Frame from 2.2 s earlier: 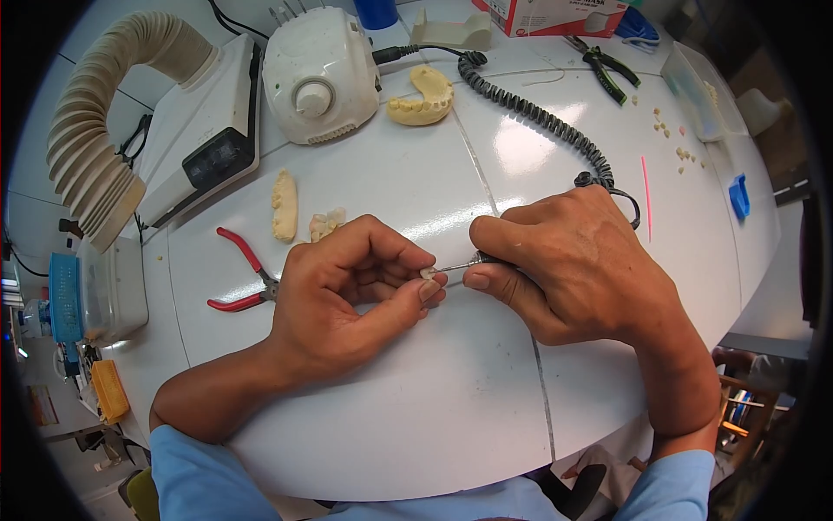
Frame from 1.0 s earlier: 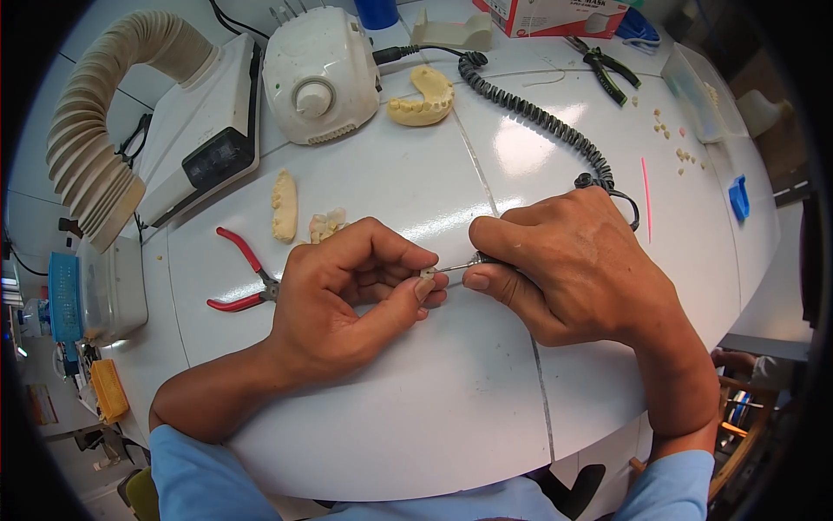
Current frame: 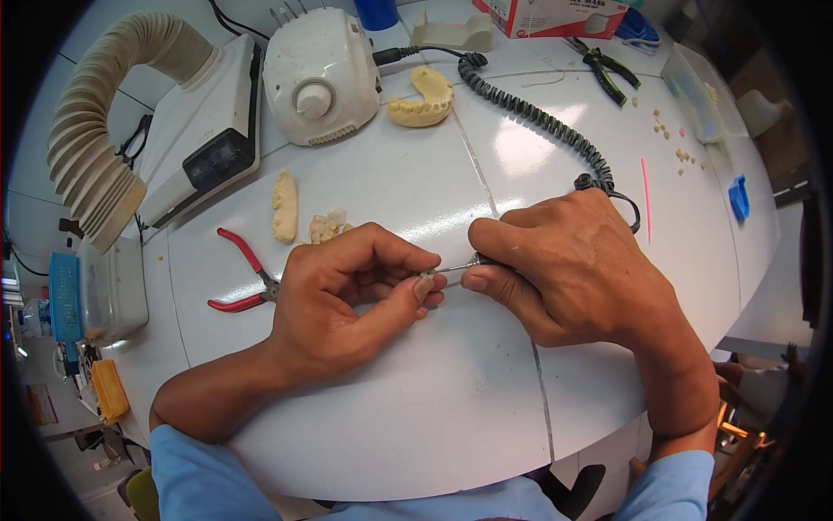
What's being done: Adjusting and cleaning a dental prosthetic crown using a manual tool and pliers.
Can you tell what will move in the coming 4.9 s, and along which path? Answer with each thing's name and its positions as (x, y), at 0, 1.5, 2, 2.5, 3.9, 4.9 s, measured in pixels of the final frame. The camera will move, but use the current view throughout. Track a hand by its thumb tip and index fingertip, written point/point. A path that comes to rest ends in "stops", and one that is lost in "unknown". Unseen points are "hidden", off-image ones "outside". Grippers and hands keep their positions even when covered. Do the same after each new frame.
black corded rotary dental handpiece: (484, 260) (484, 262) (482, 262) (474, 266) stops
left hand: (413, 284)/(427, 268) (418, 293)/(422, 270) (419, 292)/(417, 269) (418, 295)/(416, 270) (410, 290)/(402, 271) (411, 295)/(397, 293)

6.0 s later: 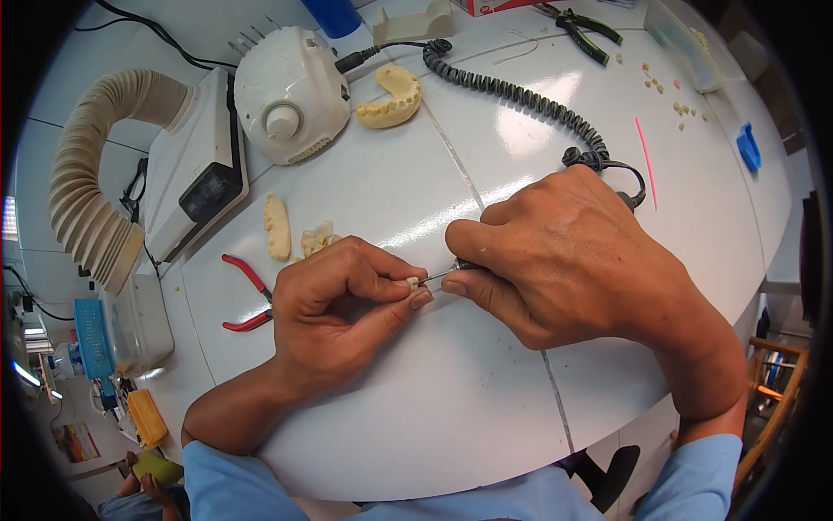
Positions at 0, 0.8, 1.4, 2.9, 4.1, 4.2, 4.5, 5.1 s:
small ivory dental crown: (413, 283) (409, 286) (426, 293) stops
black corded rotary dental handpiece: (465, 264) (463, 263) (477, 267) (483, 274) (481, 271) (482, 269) (479, 272) (476, 274)
left hand: (411, 300)/(391, 304) (412, 300)/(389, 298) (419, 303)/(400, 308) (424, 308)/(407, 294) (425, 308)/(411, 293) (424, 308)/(412, 293) (418, 305)/(419, 283) (414, 302)/(412, 289)

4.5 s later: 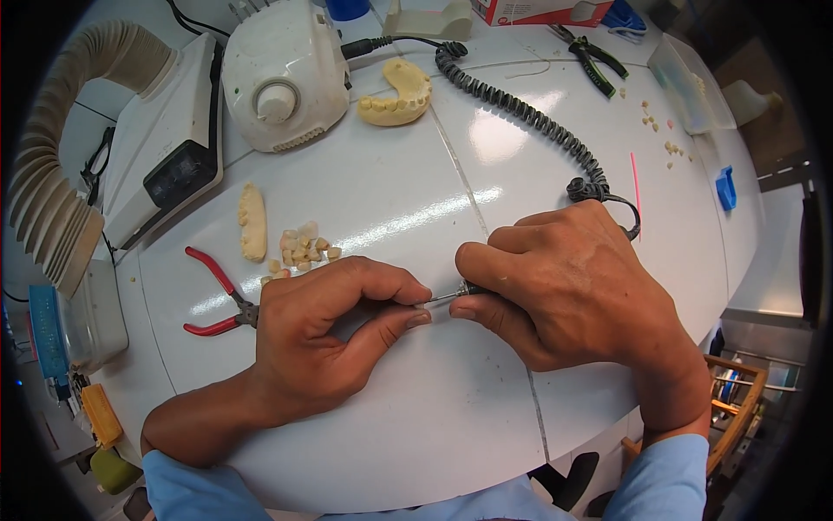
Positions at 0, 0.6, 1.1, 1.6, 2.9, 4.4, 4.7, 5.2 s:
left hand: (404, 318)/(409, 296) (399, 314)/(400, 302) (394, 312)/(395, 303) (395, 313)/(393, 301) (401, 317)/(394, 312) (395, 318)/(391, 313) (390, 316)/(391, 314) (387, 315)/(388, 312)

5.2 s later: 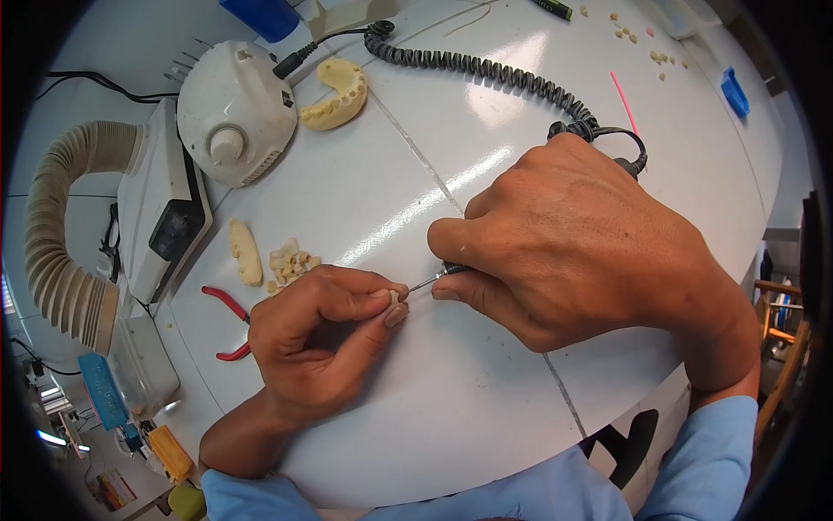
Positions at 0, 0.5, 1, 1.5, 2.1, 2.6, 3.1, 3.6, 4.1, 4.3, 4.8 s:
left hand: (382, 310)/(377, 309) (390, 310)/(376, 313) (391, 314)/(380, 312) (395, 316)/(383, 316) (389, 312)/(379, 323) (394, 316)/(383, 317) (397, 316)/(386, 317) (394, 317)/(384, 319) (395, 320)/(385, 319) (392, 314)/(379, 327) (397, 322)/(387, 320)

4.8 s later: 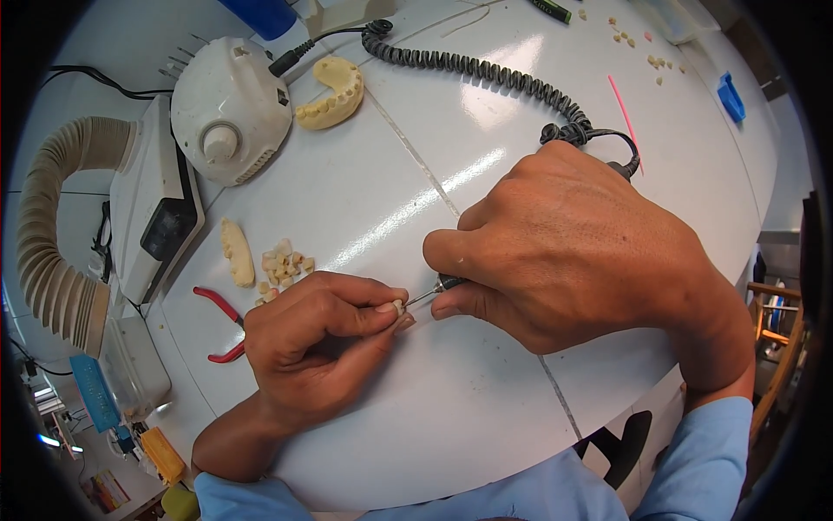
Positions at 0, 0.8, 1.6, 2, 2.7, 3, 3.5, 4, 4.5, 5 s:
small ivory dental crown: (398, 307) (404, 307) (414, 307) (405, 301) (401, 268) (396, 272) (403, 273) (394, 269) (403, 271) (405, 272)
black corded rotary dental handpiece: (449, 281) (453, 285) (472, 275) (482, 254) (497, 219) (495, 219) (497, 224) (480, 228) (471, 234) (466, 237)
left hand: (391, 324)/(381, 323) (394, 326)/(385, 324) (409, 329)/(390, 333) (402, 320)/(392, 308) (397, 286)/(395, 267) (394, 279)/(392, 263) (398, 283)/(400, 261) (395, 279)/(389, 262) (401, 291)/(394, 271) (405, 292)/(400, 270)
right hand: (467, 301)/(501, 264) (469, 305)/(510, 270) (460, 302)/(506, 268) (467, 282)/(517, 252) (465, 253)/(512, 229) (453, 256)/(507, 222) (465, 258)/(511, 231) (458, 255)/(508, 230) (451, 262)/(496, 239) (448, 267)/(492, 238)

